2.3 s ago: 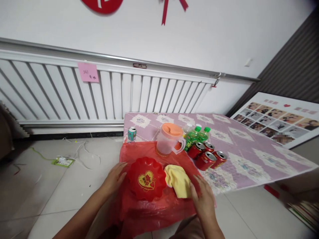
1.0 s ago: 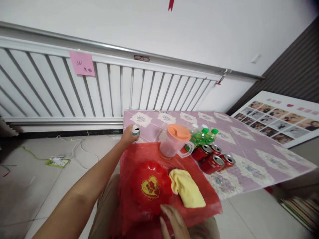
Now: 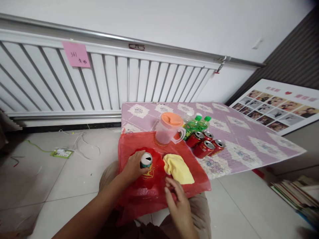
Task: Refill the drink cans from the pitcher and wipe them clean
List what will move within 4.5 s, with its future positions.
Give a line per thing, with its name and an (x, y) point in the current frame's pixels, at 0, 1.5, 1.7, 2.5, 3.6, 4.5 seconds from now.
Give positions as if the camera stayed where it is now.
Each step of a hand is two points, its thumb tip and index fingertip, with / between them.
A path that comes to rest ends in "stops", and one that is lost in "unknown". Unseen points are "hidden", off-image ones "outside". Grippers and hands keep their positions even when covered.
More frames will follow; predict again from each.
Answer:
clear pitcher with orange lid: (168, 129) (170, 123) (175, 121) hidden hidden (168, 153)
right hand: (167, 187)/(165, 179) (184, 115)/(183, 125) (194, 114)/(190, 125) unknown

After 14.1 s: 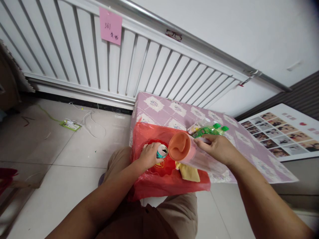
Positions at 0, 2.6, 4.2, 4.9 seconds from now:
clear pitcher with orange lid: (193, 153) hidden (187, 127) (187, 127)
yellow cloth: (188, 172) (188, 172) hidden (172, 149)

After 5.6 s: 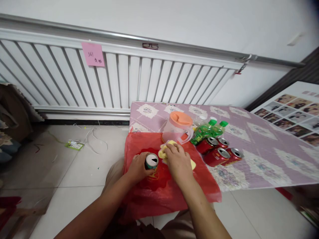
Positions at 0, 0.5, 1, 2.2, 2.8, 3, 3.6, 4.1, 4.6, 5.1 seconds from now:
yellow cloth: (173, 153) (166, 169) (163, 173) (158, 175) (184, 180) (194, 179) (181, 175) (182, 175) (182, 175) (193, 178)
left hand: (153, 170)/(152, 155) (153, 170)/(152, 155) (153, 168)/(152, 157) (150, 170)/(155, 154) (147, 170)/(153, 155) (147, 170)/(154, 155) (151, 171)/(153, 155) (151, 162)/(148, 148) (154, 170)/(153, 154) (155, 173)/(154, 156)
right hand: (166, 155)/(162, 150) (166, 162)/(162, 158) (157, 174)/(152, 168) (163, 172)/(157, 159) (189, 177)/(184, 162) (197, 176)/(192, 163) (181, 178)/(181, 168) (180, 178)/(180, 168) (178, 180)/(180, 168) (199, 181)/(199, 170)

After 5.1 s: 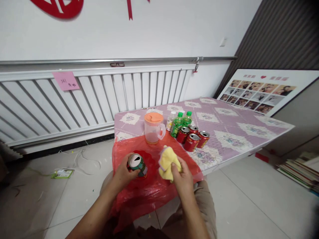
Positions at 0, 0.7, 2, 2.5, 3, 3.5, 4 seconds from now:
teal drink can: (137, 164) (141, 166) (146, 158) (176, 153) (187, 155) (200, 156) (209, 154)
yellow cloth: (169, 163) hidden (177, 168) stops
left hand: (138, 169)/(135, 155) (141, 173)/(138, 153) (146, 162)/(141, 147) (177, 158)/(172, 143) (188, 160)/(184, 144) (191, 164)/(188, 149) (188, 176)/(191, 166)

